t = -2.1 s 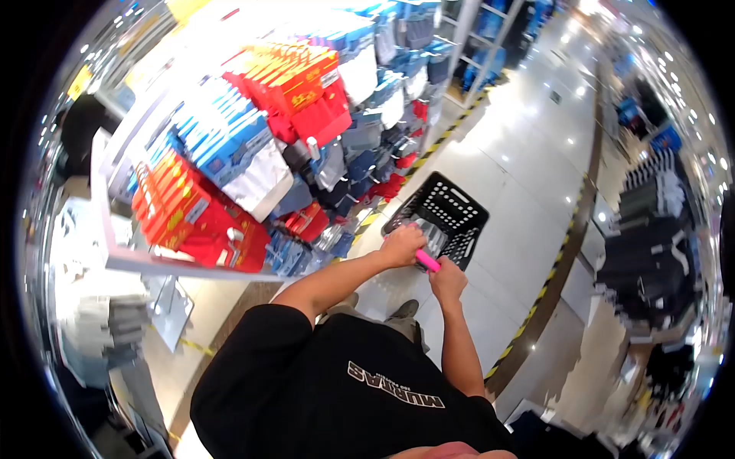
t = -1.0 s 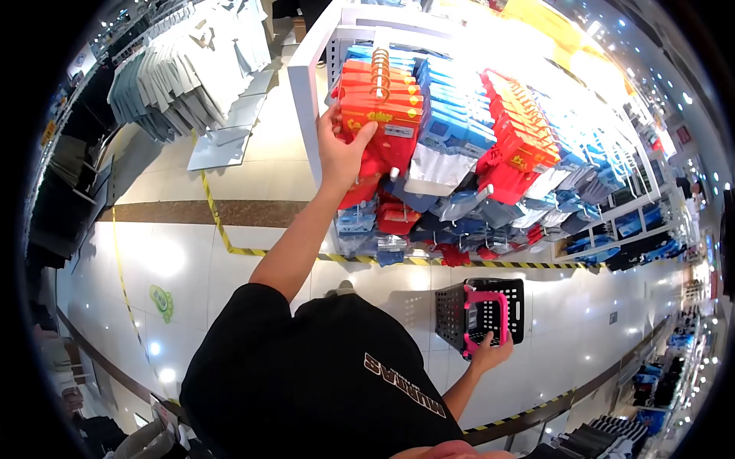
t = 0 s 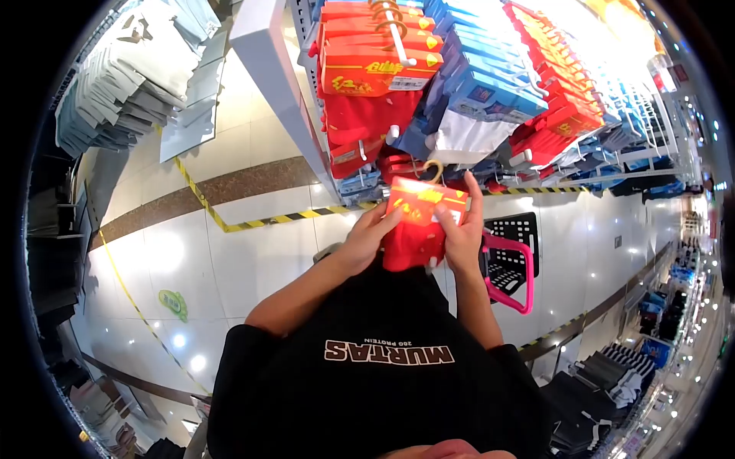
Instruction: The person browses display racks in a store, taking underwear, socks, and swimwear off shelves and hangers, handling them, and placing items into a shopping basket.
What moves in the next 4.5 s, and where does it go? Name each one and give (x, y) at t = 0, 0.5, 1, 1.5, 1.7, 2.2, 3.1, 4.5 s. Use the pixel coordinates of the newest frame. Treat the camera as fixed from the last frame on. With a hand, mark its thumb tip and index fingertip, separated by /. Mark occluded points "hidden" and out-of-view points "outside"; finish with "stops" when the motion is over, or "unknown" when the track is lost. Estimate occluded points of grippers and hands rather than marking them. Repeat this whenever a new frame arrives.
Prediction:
red underwear pack with orange-red card: (421, 220) (413, 198) (426, 207) (411, 206) (415, 204) (413, 205) (397, 216) (387, 100)
left hand: (398, 207)/(410, 205) (408, 201)/(410, 204) (400, 215)/(398, 218) (388, 218)/(392, 208) (388, 211)/(383, 189) (393, 215)/(394, 198) (386, 199)/(388, 210) (348, 180)/(323, 153)
right hand: (440, 207)/(462, 177) (412, 229)/(417, 208) (445, 209)/(438, 210) (431, 206)/(425, 208) (432, 211)/(431, 206) (420, 223)/(425, 205) (399, 234)/(405, 220) (405, 120)/(397, 111)

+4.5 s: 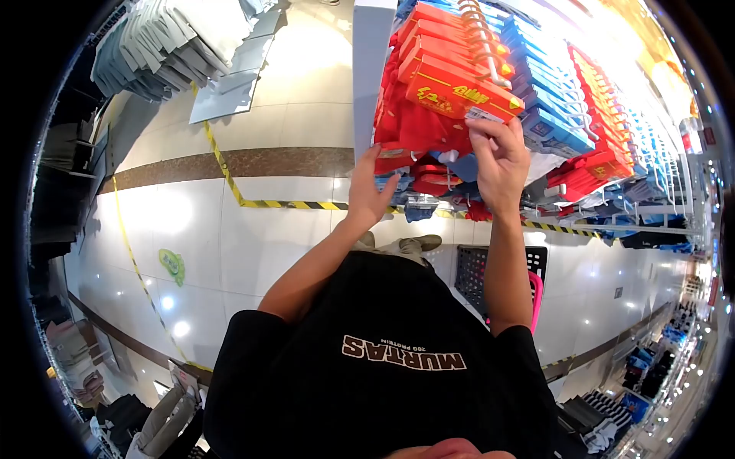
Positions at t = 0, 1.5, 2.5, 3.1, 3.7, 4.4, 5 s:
red underwear pack with orange-red card: (393, 160) (430, 221) (432, 228) (421, 219) (398, 180) (395, 162) (391, 154)
left hand: (395, 177)/(377, 146) (419, 202)/(431, 209) (415, 215)/(425, 219) (402, 192)/(403, 189) (395, 175)/(394, 166) (400, 150)/(394, 143) (400, 180)/(376, 156)
right hand: (473, 133)/(469, 122) (465, 219)/(465, 213) (461, 227)/(453, 221) (441, 229)/(438, 228) (416, 188)/(414, 190) (439, 198)/(445, 186) (551, 159)/(589, 154)

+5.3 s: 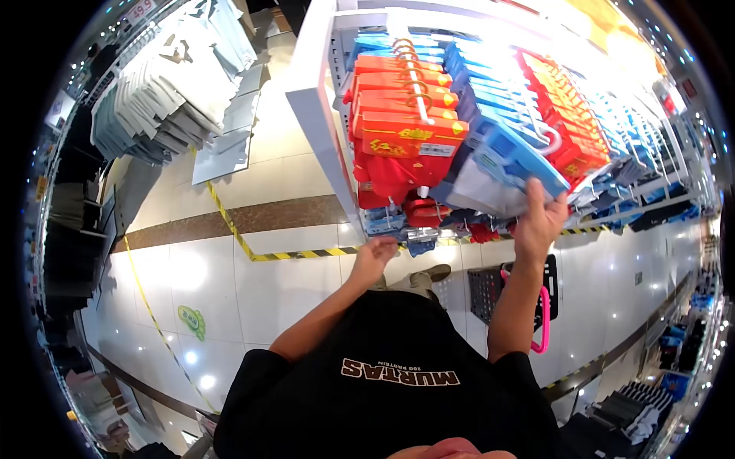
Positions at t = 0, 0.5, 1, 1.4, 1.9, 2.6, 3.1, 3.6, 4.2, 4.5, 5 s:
white underwear pack with blue card: (504, 174) (471, 251) (435, 243) (444, 243) (446, 253) (508, 206) (489, 166) stops
dark blue underwear pack with blue card: hidden hidden hidden hidden hidden hidden hidden (498, 202) (474, 192) (473, 228) (489, 256)
left hand: (395, 247)/(394, 242) (442, 275)/(445, 275) (425, 244)/(429, 249) (422, 252)/(413, 225) (418, 245)/(426, 251) (426, 255)/(428, 252) (414, 267)/(416, 266) (407, 269)/(408, 268) (447, 288)/(444, 287) (439, 290)/(434, 286) (463, 284)/(460, 273)
right hand: (534, 181)/(540, 168) (492, 243)/(516, 221) (424, 271)/(437, 249) (474, 242)/(463, 242) (483, 245)/(470, 240) (531, 213)/(559, 194) (522, 162)/(541, 150) (485, 199)/(496, 187) (463, 197)/(466, 186) (484, 226)/(480, 217) (504, 246)/(499, 231)

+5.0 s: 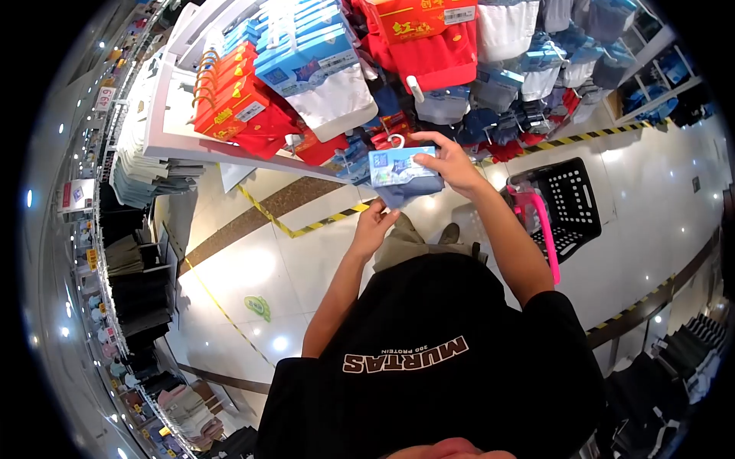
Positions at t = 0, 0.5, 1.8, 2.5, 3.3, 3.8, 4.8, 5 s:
dark blue underwear pack with blue card: (405, 174) (419, 191) (384, 133) (381, 123) stops
light gray underwear pack with blue card: (443, 104) (443, 104) (443, 104) (443, 104) (466, 177) (442, 205) (435, 203) (436, 202)
left hand: (398, 212)/(398, 201) (417, 199)/(423, 203) (384, 213)/(393, 218) (397, 227)/(404, 231) (421, 223)/(423, 214) (426, 207)/(432, 206) (404, 204)/(419, 207) (418, 213)/(425, 211)
right hand: (417, 157)/(411, 141) (422, 222)/(428, 198) (400, 131)/(398, 113) (448, 105)/(465, 89) (487, 153)/(482, 145) (459, 209)/(453, 201) (457, 198)/(445, 207) (451, 200)/(443, 192)

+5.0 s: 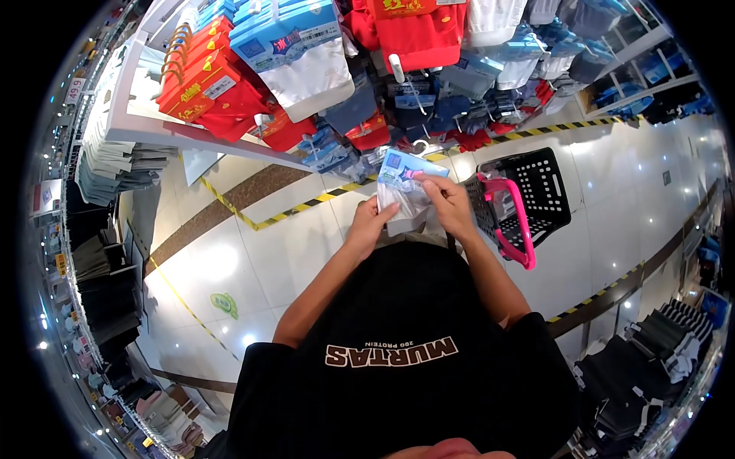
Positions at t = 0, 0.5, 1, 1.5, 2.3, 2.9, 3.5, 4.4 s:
light gray underwear pack with blue card: (409, 187) (430, 103) (429, 102) (415, 87) stops
red underwear pack with large orange-red card: (419, 28) (419, 28) (419, 28) (419, 28) (409, 15) (445, 107) (407, 177) (419, 173)
left hand: (392, 198)/(398, 196) (383, 209)/(387, 208) (377, 214)/(382, 213) (381, 216)/(386, 215) (381, 212)/(386, 211) (381, 174)/(390, 158) (387, 179)/(393, 181) (391, 187)/(396, 182)
right hand: (427, 184)/(419, 176) (445, 100)/(447, 87) (441, 92)/(440, 82) (434, 77)/(442, 71) outside (477, 74)/(481, 40) (414, 212)/(415, 174) (441, 173)/(431, 176)

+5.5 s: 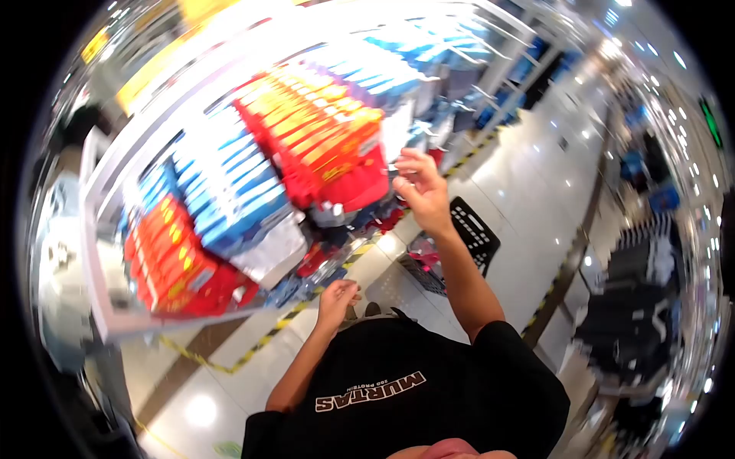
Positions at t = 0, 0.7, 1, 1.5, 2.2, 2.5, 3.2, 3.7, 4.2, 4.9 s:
black shopping basket with pink handle: (456, 246) (473, 234) (500, 228) (517, 207) (505, 193) (502, 183) stops
white and gray underwear pack with blue card: (397, 118) (397, 118) (397, 118) (397, 118) (397, 118) (396, 124) (450, 128) (450, 160) (445, 174) (444, 176)
left hand: (354, 287)/(355, 285) (417, 274)/(415, 273) (433, 271)/(431, 270) (467, 240)/(462, 239) (394, 159)/(372, 161) (401, 161)/(397, 159) (442, 174)/(402, 153) (443, 172)/(443, 175) (443, 181)/(443, 181) (424, 183)/(432, 186)
right hand: (397, 182)/(397, 168) (463, 272)/(470, 274) (477, 256)/(485, 256) (505, 222)/(508, 220) (505, 191)/(508, 182) (447, 125)/(444, 108) (474, 104)/(462, 97) (465, 166)/(458, 161) (452, 183)/(445, 180) (465, 168)/(450, 175)

